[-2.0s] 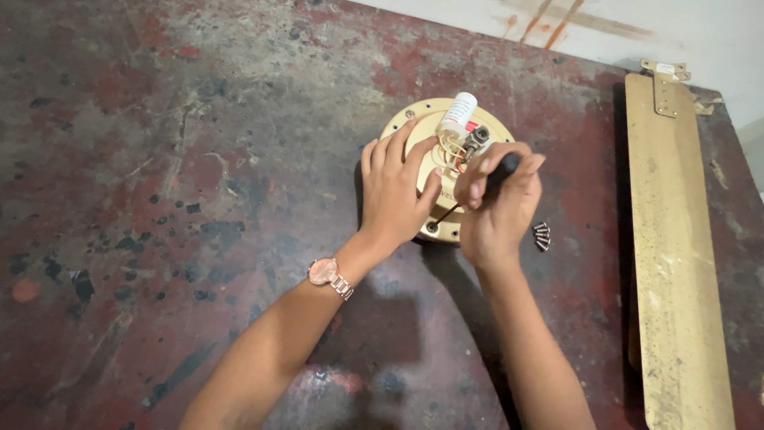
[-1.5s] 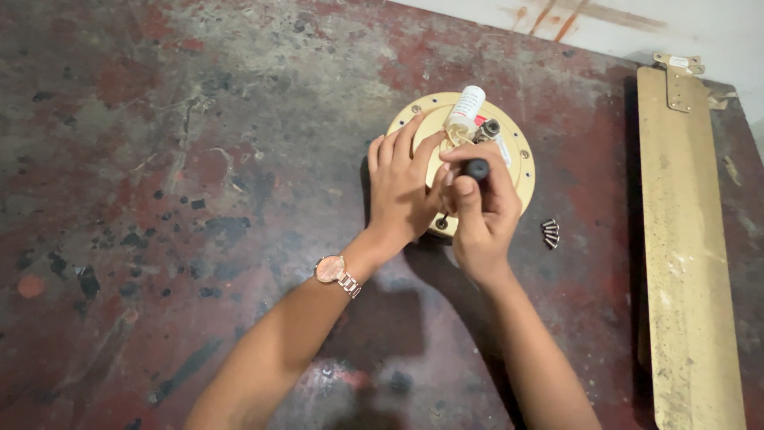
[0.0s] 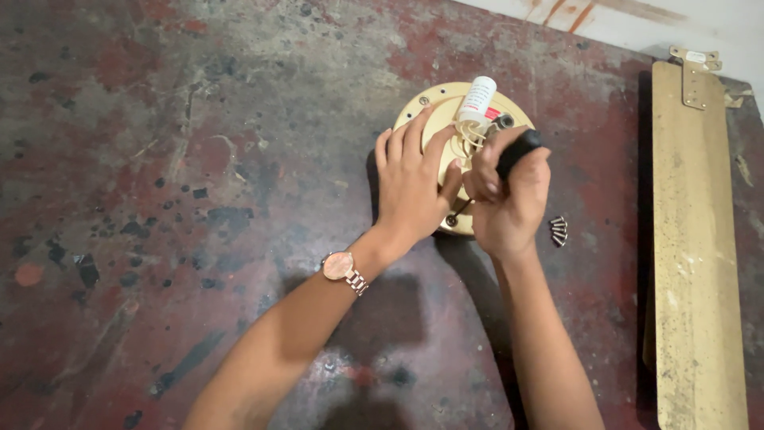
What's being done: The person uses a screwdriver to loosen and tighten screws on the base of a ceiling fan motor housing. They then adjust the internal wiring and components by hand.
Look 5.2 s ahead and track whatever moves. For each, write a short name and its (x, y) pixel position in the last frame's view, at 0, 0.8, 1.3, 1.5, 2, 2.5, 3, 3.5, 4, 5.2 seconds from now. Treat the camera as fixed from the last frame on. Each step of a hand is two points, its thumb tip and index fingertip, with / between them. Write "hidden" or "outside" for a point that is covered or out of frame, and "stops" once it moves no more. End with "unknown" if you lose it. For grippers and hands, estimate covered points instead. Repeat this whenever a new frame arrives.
black-handled screwdriver: (501, 167) (489, 166) (509, 167) (517, 166) (509, 159) (527, 163) (512, 168) (521, 166) (501, 167) (496, 159)
right hand: (548, 157)/(491, 165) (506, 172)/(486, 143) (550, 151)/(503, 170) (554, 145)/(515, 179) (553, 144)/(502, 155) (578, 138)/(536, 140) (542, 159)/(504, 151) (539, 154)/(524, 134) (500, 172)/(497, 136) (518, 163)/(492, 150)

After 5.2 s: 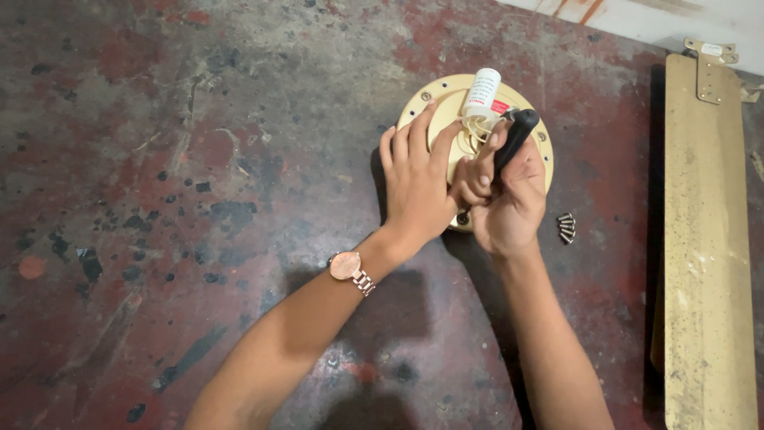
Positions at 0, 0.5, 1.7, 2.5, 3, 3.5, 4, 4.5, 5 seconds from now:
black-handled screwdriver: (503, 153) (651, 160) (540, 143) (531, 142) stops
left hand: (463, 162)/(456, 122) (462, 162)/(455, 123) (485, 153)/(476, 124) (500, 113)/(487, 115) (495, 115)/(493, 107) (494, 104)/(485, 109) (491, 107)/(481, 102) (491, 115)/(488, 101) (487, 115)/(487, 96)
right hand: (525, 157)/(499, 144) (693, 156)/(647, 142) (516, 135)/(522, 111) (508, 135)/(525, 116) stops

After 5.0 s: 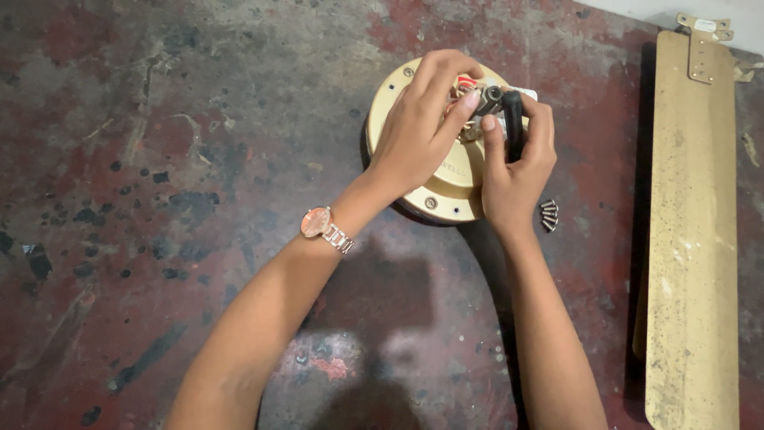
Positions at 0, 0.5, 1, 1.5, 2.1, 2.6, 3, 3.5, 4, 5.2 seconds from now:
left hand: (471, 98)/(472, 77) (469, 93)/(468, 81) (473, 96)/(470, 86) (472, 99)/(471, 90) (470, 100)/(471, 89) (473, 101)/(470, 91) (472, 95)/(467, 87) (472, 103)/(470, 94) (470, 92)/(467, 90) (481, 116)/(481, 94)

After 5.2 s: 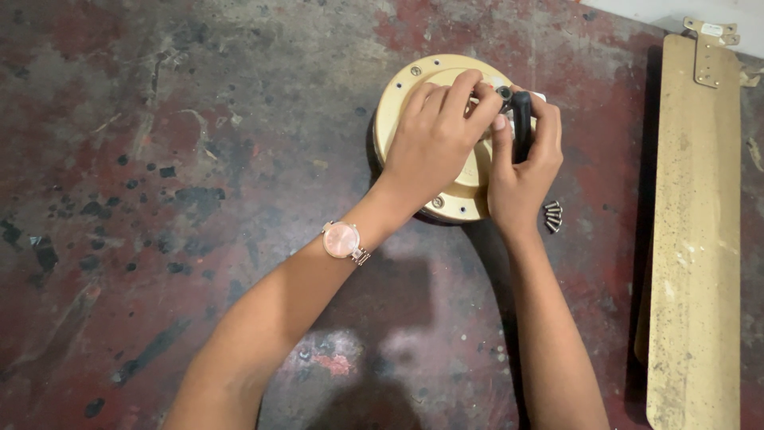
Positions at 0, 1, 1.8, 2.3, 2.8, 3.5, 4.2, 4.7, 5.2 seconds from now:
left hand: (487, 115)/(487, 93) (470, 99)/(481, 91) (471, 101)/(484, 88) (467, 100)/(482, 89) (471, 103)/(482, 74) (470, 104)/(482, 84) (481, 101)/(477, 74) (484, 101)/(482, 83) (482, 102)/(484, 85)

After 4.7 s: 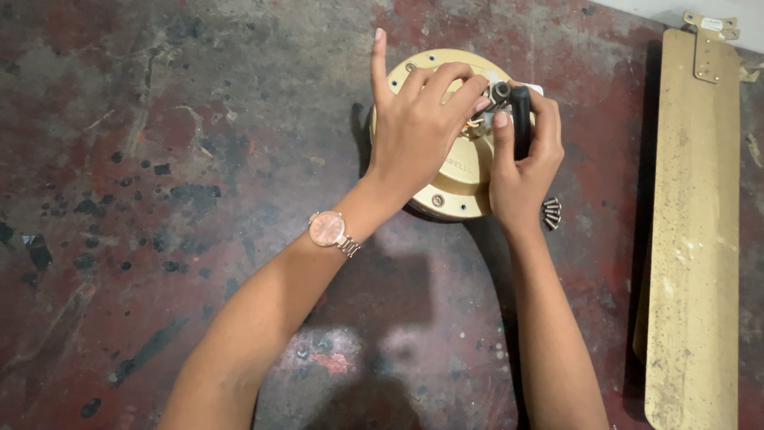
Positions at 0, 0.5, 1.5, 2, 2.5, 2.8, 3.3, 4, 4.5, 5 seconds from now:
left hand: (483, 99)/(481, 80) (481, 100)/(483, 82) (466, 104)/(478, 79) (465, 101)/(473, 84) (464, 102)/(474, 83) (466, 100)/(477, 85) (462, 99)/(474, 84) (477, 98)/(479, 73) (470, 99)/(480, 74) (483, 100)/(479, 90)

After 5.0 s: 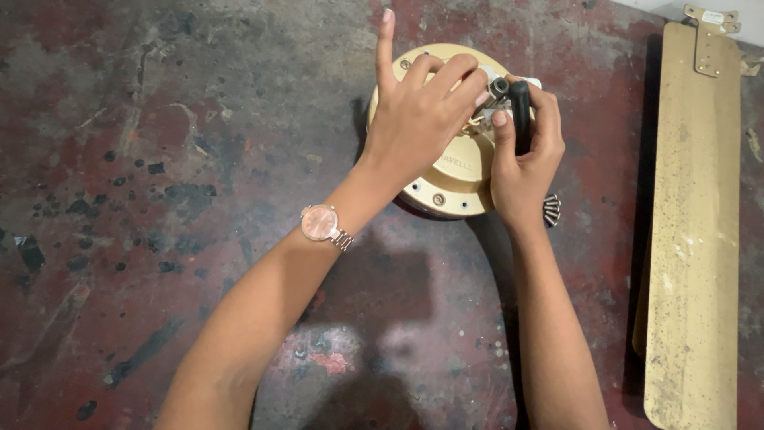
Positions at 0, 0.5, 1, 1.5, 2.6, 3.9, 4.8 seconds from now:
left hand: (480, 94)/(476, 83) (479, 97)/(480, 73) (479, 98)/(483, 73) (479, 99)/(483, 71) (478, 98)/(482, 67) (478, 91)/(480, 73) (475, 97)/(477, 76)

